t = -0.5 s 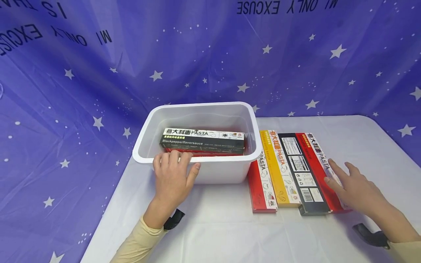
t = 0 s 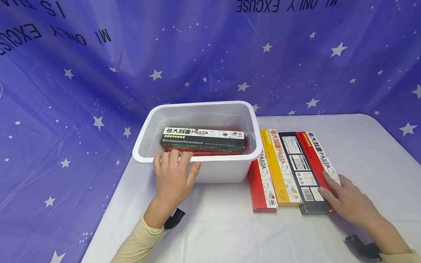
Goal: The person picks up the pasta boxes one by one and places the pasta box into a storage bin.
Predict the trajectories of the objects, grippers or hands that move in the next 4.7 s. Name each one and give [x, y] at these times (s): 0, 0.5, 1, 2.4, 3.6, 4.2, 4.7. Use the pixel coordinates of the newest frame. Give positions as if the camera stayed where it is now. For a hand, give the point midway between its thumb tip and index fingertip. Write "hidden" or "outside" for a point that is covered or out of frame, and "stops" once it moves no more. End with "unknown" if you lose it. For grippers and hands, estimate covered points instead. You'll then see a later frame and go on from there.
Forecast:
red and white pasta box: [323, 168] [327, 160] [328, 159] [329, 156] [305, 109] [245, 101] [211, 116]
right hand: [323, 180] [336, 176] [338, 177] [344, 171] [325, 122] [269, 111] [232, 120]

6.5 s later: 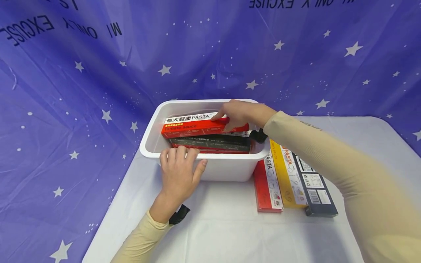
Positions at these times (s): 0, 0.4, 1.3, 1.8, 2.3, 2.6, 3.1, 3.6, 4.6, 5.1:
black pasta box with white labels: [310, 175] [310, 175] [310, 175] [310, 175] [310, 175] [310, 175] [310, 175] [311, 172] [319, 163] [320, 161]
right hand: [217, 127] [218, 128] [225, 115] [270, 107] [311, 129] [320, 145] [317, 169] [308, 184] [329, 180] [332, 177]

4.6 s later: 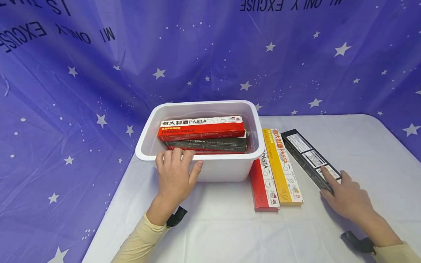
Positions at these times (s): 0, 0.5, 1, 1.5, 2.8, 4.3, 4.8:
black pasta box with white labels: [312, 160] [313, 158] [313, 155] [314, 128] [216, 109] [199, 117] [201, 120]
right hand: [324, 177] [326, 174] [323, 167] [329, 139] [233, 112] [211, 121] [215, 123]

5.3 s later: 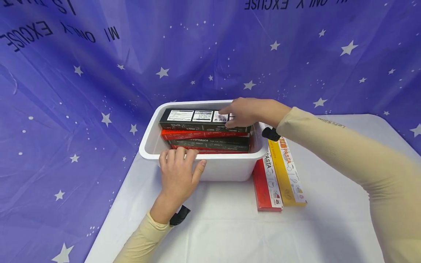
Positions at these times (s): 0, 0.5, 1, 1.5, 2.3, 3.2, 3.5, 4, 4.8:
yellow and white pasta box: [285, 165] [285, 165] [285, 165] [285, 165] [286, 162] [296, 152] [296, 151] [298, 150] [301, 109]
right hand: [222, 120] [277, 120] [292, 155] [284, 176] [282, 180] [309, 169] [306, 166] [308, 164] [318, 125]

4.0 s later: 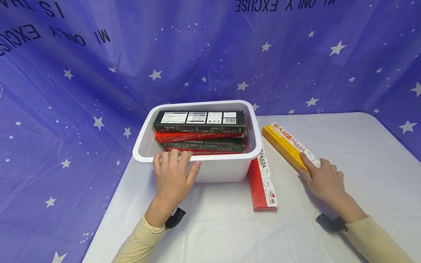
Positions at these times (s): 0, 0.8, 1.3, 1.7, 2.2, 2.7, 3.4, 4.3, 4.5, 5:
yellow and white pasta box: [291, 149] [292, 108] [267, 98] [226, 107] [201, 127] [194, 140] [194, 145] [196, 148] [196, 149] [199, 149]
right hand: [301, 162] [309, 124] [286, 113] [249, 120] [221, 136] [204, 147] [194, 151] [198, 150] [200, 151] [206, 151]

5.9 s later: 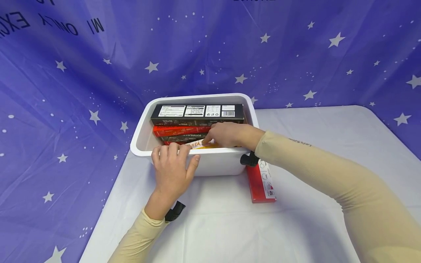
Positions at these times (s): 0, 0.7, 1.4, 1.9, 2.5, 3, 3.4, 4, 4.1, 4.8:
red and white pasta box: [259, 165] [259, 165] [259, 165] [259, 165] [258, 163] [265, 157] [268, 151] [271, 144] [274, 140] [284, 103]
right hand: [207, 147] [211, 138] [270, 127] [269, 145] [251, 174] [262, 171] [273, 167] [283, 156] [286, 154] [302, 116]

